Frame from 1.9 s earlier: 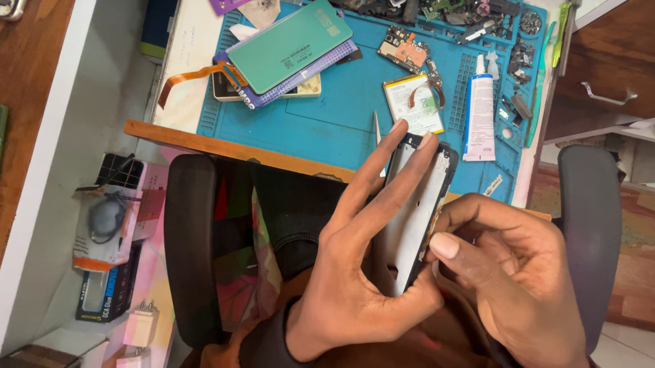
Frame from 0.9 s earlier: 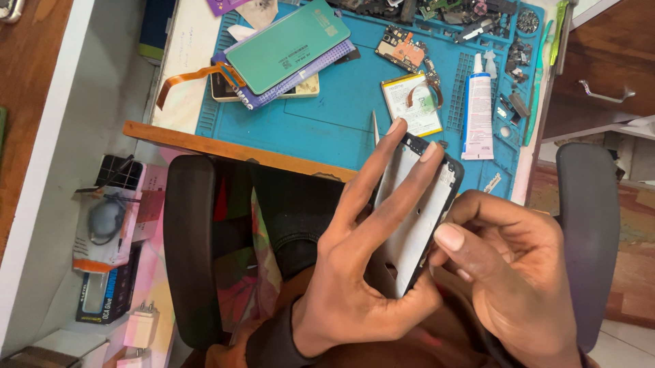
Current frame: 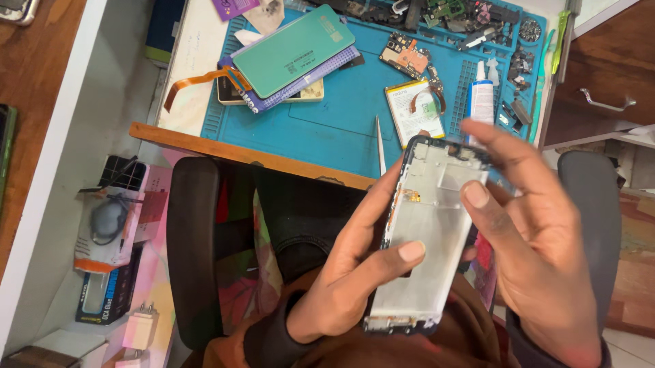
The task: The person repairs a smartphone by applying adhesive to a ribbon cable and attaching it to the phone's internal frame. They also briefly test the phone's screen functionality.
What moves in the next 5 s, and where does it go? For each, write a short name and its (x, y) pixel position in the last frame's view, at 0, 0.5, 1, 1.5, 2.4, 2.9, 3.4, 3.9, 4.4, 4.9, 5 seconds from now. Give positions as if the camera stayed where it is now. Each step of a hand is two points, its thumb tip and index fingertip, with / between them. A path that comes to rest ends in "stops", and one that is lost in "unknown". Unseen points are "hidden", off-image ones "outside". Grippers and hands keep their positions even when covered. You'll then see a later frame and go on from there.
silver and black phone frame: (426, 235) (434, 227) (435, 227) (434, 229) (426, 238) (414, 234) (419, 237) (422, 245) (418, 250) (417, 256) (418, 258)
left hand: (416, 246)/(415, 153) (418, 237)/(409, 150) (418, 236)/(415, 155) (413, 242)/(410, 164) (404, 253)/(422, 174) (400, 244)/(411, 163) (405, 250)/(427, 177) (403, 256)/(423, 172) (395, 210)/(429, 166) (400, 221)/(436, 163) (398, 227)/(437, 165)
right hand: (470, 193)/(476, 136) (441, 202)/(466, 132) (431, 201)/(457, 141) (429, 200)/(451, 137) (426, 206)/(449, 160) (425, 214)/(431, 162) (422, 219)/(428, 188) (422, 213)/(424, 184) (419, 216)/(427, 186) (420, 226)/(427, 195) (420, 228)/(430, 202)

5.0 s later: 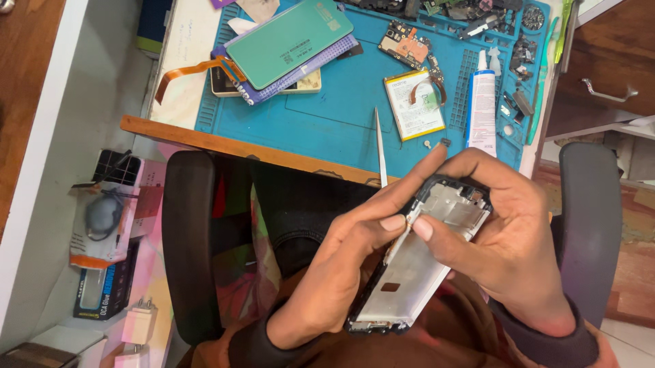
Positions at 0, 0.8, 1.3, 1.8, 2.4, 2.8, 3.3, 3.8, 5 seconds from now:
silver and black phone frame: (420, 256) (425, 282) (422, 280) (429, 279) (425, 275) (431, 275) (423, 279) (423, 279) (433, 276)
left hand: (399, 224)/(440, 158) (415, 257)/(442, 201) (405, 250)/(432, 184) (408, 246)/(431, 184) (398, 236)/(421, 172) (408, 242)/(427, 174) (403, 258)/(427, 182) (402, 263)/(423, 178) (413, 272)/(433, 175)
right hand: (422, 224)/(432, 197) (430, 250)/(436, 218) (426, 244)/(422, 201) (428, 242)/(419, 194) (419, 231)/(415, 197) (437, 224)/(431, 188) (440, 238)/(427, 197) (438, 239)/(426, 197) (445, 231)/(438, 191)

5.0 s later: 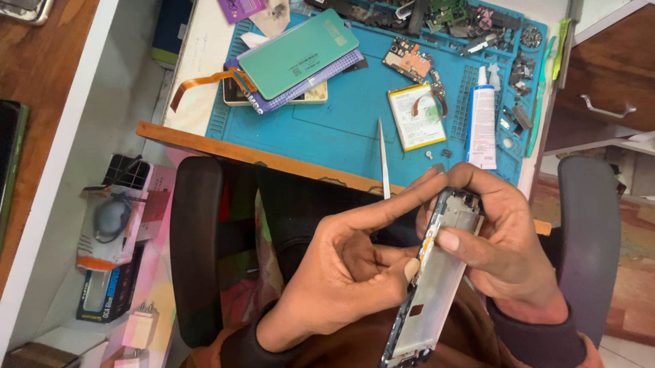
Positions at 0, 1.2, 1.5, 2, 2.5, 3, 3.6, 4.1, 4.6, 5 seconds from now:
silver and black phone frame: (432, 278) (434, 280) (424, 276) (423, 262) (418, 263) (425, 265) (426, 261) (418, 263) (413, 272) (405, 276)
left hand: (413, 272)/(433, 182) (409, 278)/(434, 187) (408, 261)/(422, 177) (405, 248)/(424, 184) (410, 245)/(426, 190) (414, 244)/(427, 179) (411, 246)/(429, 189) (407, 244)/(424, 189) (401, 222)/(417, 179) (399, 230)/(408, 178)
right hand: (443, 236)/(438, 198) (448, 236)/(440, 201) (441, 224)/(426, 195) (429, 235)/(434, 195) (419, 234)/(427, 196) (430, 231)/(432, 190) (427, 233)/(439, 194) (417, 232)/(428, 193) (414, 232)/(420, 195) (410, 234)/(415, 200)

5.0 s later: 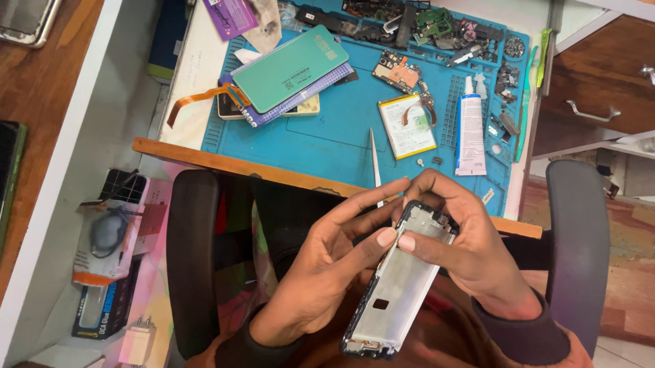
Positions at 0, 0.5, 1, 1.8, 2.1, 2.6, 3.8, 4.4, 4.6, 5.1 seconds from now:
silver and black phone frame: (398, 280) (390, 268) (361, 149) (343, 155) (343, 156) (341, 160) (349, 164) stops
motherboard with copper shield: (397, 73) (397, 73) (397, 73) (392, 74) (392, 70) (413, 64) (363, 124) (361, 126) stops
left hand: (390, 237)/(398, 187) (361, 194)/(404, 170) (328, 82)/(385, 73) (302, 98)/(360, 89) (302, 97)/(368, 102) (295, 100)/(357, 88) (302, 103)/(378, 100) (347, 124)/(375, 104) (350, 126)/(375, 104) (346, 125)/(373, 111)
right hand: (402, 240)/(406, 208) (420, 206)/(413, 173) (443, 112)/(427, 97) (412, 87)/(419, 74) (403, 89)/(418, 62) (430, 81)/(437, 64) (391, 134)/(393, 117) (386, 141)/(396, 111) (382, 141)/(392, 116) (377, 138)/(388, 114)

